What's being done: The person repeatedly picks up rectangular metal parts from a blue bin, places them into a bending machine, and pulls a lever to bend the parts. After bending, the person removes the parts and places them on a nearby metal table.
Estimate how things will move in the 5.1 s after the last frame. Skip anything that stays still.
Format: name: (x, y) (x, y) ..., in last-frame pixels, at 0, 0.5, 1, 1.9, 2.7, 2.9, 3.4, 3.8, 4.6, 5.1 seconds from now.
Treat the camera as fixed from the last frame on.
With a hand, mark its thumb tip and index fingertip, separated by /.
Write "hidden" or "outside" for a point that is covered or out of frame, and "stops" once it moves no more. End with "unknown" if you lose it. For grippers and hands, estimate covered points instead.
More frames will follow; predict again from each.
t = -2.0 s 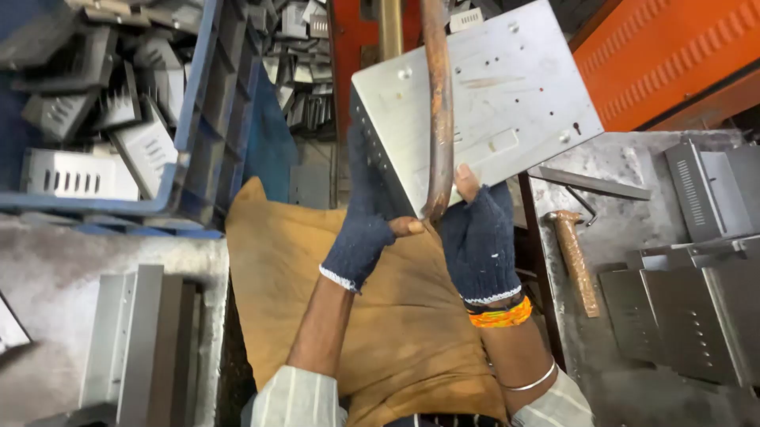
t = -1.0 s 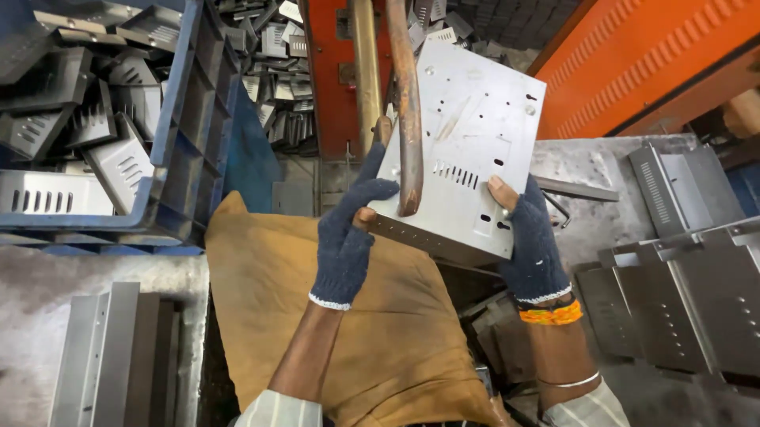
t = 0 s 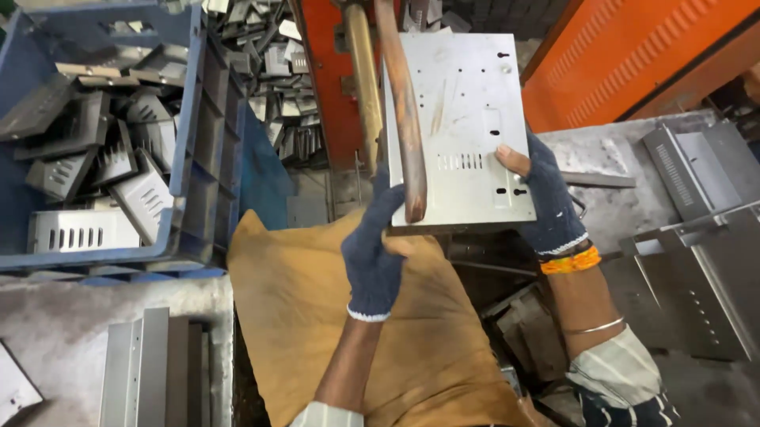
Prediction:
grey sheet-metal housing: (457, 130) (440, 131) (419, 136) (393, 134) (424, 212) (444, 197) (413, 203) (409, 191) (406, 201) (414, 196)
copper-colored hammer: (578, 213) (578, 213) (578, 213) (578, 213) (578, 213) (578, 213) (576, 240) (489, 281) (469, 278) (498, 269)
left hand: (421, 232)/(395, 188) (419, 236)/(397, 192) (371, 242)/(350, 199) (337, 234)/(329, 203) (389, 203)/(365, 164) (384, 224)/(367, 181) (389, 229)/(367, 223) (394, 236)/(365, 227) (390, 226)/(370, 229) (381, 226)/(368, 232)
right hand: (504, 147)/(487, 121) (489, 151)/(474, 119) (466, 161)/(456, 133) (450, 161)/(441, 134) (430, 174)/(438, 186) (431, 187)/(444, 194) (552, 235)/(573, 223) (478, 288)/(494, 252) (460, 302)/(472, 261) (487, 251)/(485, 235)

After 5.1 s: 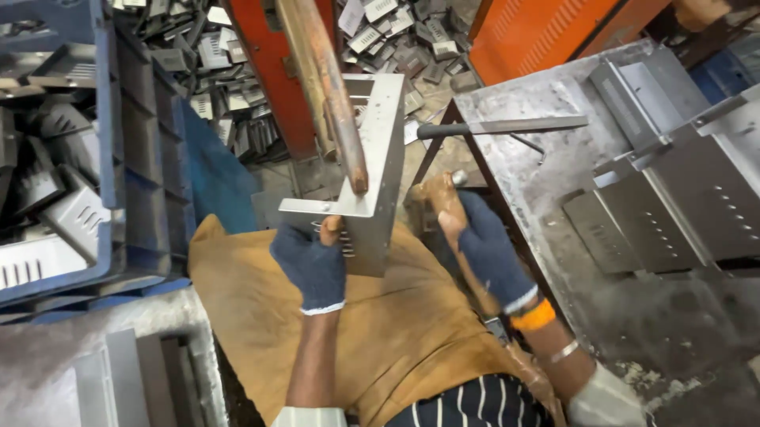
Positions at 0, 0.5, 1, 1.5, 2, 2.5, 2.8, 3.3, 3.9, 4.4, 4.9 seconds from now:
grey sheet-metal housing: (362, 172) (402, 156) (399, 155) (420, 145) (416, 135) (375, 230) (340, 261) (425, 154) (371, 222) (257, 187) (255, 153)
copper-colored hammer: (457, 231) (531, 191) stops
left hand: (333, 209)/(321, 217) (329, 181)/(286, 154) (338, 196)/(293, 130) (354, 198)/(317, 123) (352, 187)/(317, 128) (228, 261)/(267, 220) (236, 263)/(271, 230) (323, 222)/(333, 230) (235, 281)/(270, 239) (321, 162)/(296, 187) (316, 140)/(292, 158)
right hand: (444, 216)/(441, 200) (520, 167)/(531, 144) (375, 141)/(403, 162) (386, 141)/(410, 153) (377, 127)/(407, 147) (387, 192)/(414, 223) (384, 218)/(410, 247) (379, 147)/(405, 164) (401, 186)/(419, 224) (382, 208)/(377, 134) (363, 196)/(373, 115)

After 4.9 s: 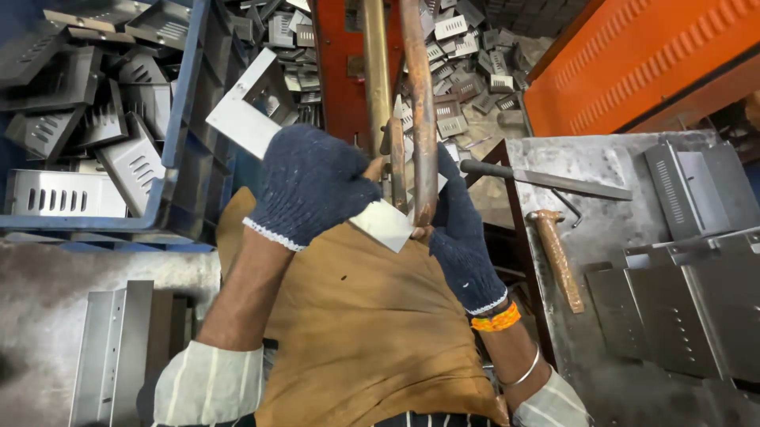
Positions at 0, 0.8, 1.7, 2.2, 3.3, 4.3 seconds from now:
grey sheet-metal housing: (321, 166) (354, 146) (423, 314) outside outside hidden
grey sheet-metal housing: (121, 356) (121, 356) (121, 356) hidden hidden (58, 419)
left hand: (382, 169)/(353, 179) (401, 169)/(380, 156) (483, 304)/(453, 324) outside (501, 282)/(505, 246) (83, 398)/(36, 396)
right hand: (409, 232)/(440, 154) (447, 189)/(456, 141) (553, 312)/(500, 256) outside (553, 264)/(565, 261) (201, 394)/(173, 372)

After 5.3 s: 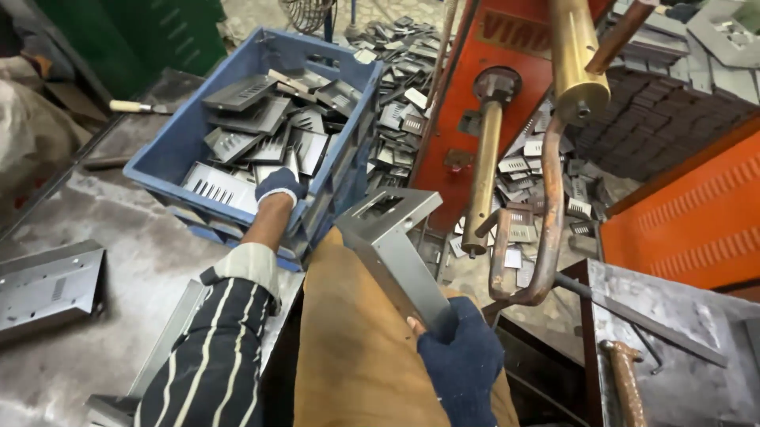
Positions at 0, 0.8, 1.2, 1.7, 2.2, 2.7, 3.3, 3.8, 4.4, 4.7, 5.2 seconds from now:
grey sheet-metal housing: (398, 261) (651, 274) outside (624, 301) (628, 312) (619, 314) (644, 288) (634, 263) (625, 243) (632, 237) (647, 232)
small louvered metal panel: (273, 176) (318, 160) (443, 322) (417, 332) (456, 336) (476, 318) (490, 299) (482, 258) (480, 239) (494, 228) (498, 231)
left hand: (305, 187)/(291, 180) (276, 180)/(263, 183) (429, 344)/(434, 316) (422, 348)/(448, 354) (436, 309)/(472, 315) (460, 272)/(480, 287) (520, 349)/(470, 266) (511, 302)/(466, 232) (512, 283)/(460, 215) (522, 266)/(472, 207) (526, 309)/(476, 209)
right hand: (412, 317)/(446, 315) (517, 406)/(543, 382) (753, 385)/(748, 353) (584, 340)/(563, 325) (563, 356)/(568, 329) (558, 354)/(566, 324) (570, 343)/(567, 320) (566, 303)/(562, 279) (561, 281)/(550, 263) (578, 275)/(559, 257) (574, 272)/(574, 249)

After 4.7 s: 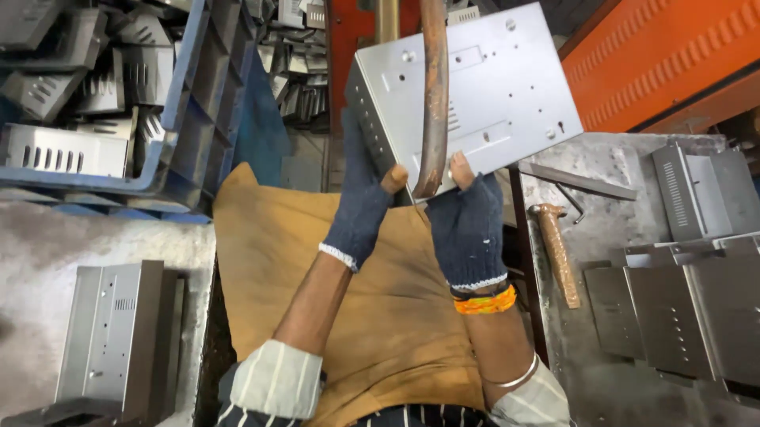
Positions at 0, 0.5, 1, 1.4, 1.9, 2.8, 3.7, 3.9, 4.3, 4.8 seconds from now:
grey sheet-metal housing: (465, 103) (474, 97) (469, 98) (473, 99) (480, 95) (459, 142) (479, 128) (488, 124) (497, 121) (482, 115)
small louvered metal panel: (373, 128) (376, 130) (373, 132) (375, 132) (376, 136) (428, 225) (438, 218) (440, 213) (446, 220) (457, 215)
left hand: (405, 167)/(350, 108) (420, 214)/(352, 109) (418, 216)/(348, 102) (416, 217)/(351, 104) (331, 166)/(365, 108) (381, 183)/(396, 150) (383, 175)/(399, 158) (381, 171)/(398, 153) (391, 182)/(400, 157) (396, 185)/(403, 162)
right hand: (465, 161)/(446, 145) (461, 158)/(462, 131) (458, 163)/(458, 136) (454, 163)/(450, 148) (462, 165)/(469, 137) (501, 181)/(488, 163) (508, 165)/(501, 142) (503, 169)/(503, 144) (513, 171)/(521, 138) (524, 152)/(509, 128)

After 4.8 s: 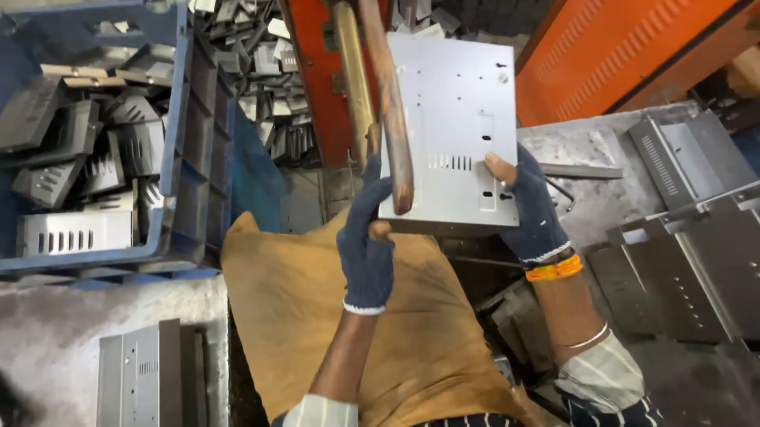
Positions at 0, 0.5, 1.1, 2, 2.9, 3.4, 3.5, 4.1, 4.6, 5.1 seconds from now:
grey sheet-metal housing: (449, 133) (434, 132) (422, 143) (394, 141) (454, 184) (472, 187) (468, 186) (465, 180) (467, 197) (392, 282)
small louvered metal panel: (445, 229) hidden hidden hidden (379, 202) (382, 212) (381, 214) (377, 205) (377, 231) (386, 283)
left hand: (383, 211)/(386, 188) (414, 230)/(389, 186) (366, 238)/(355, 202) (335, 232)/(327, 212) (396, 215)/(363, 151) (397, 224)/(367, 147) (395, 224)/(369, 148) (387, 217)/(365, 145) (340, 221)/(364, 163) (302, 284)/(325, 270)
right hand: (493, 160)/(478, 139) (481, 154)/(466, 129) (465, 170)/(462, 141) (448, 165)/(435, 139) (428, 158)/(446, 178) (429, 169)/(451, 193) (430, 170)/(452, 191) (422, 157)/(442, 177) (422, 180)/(456, 206) (456, 252)/(451, 271)

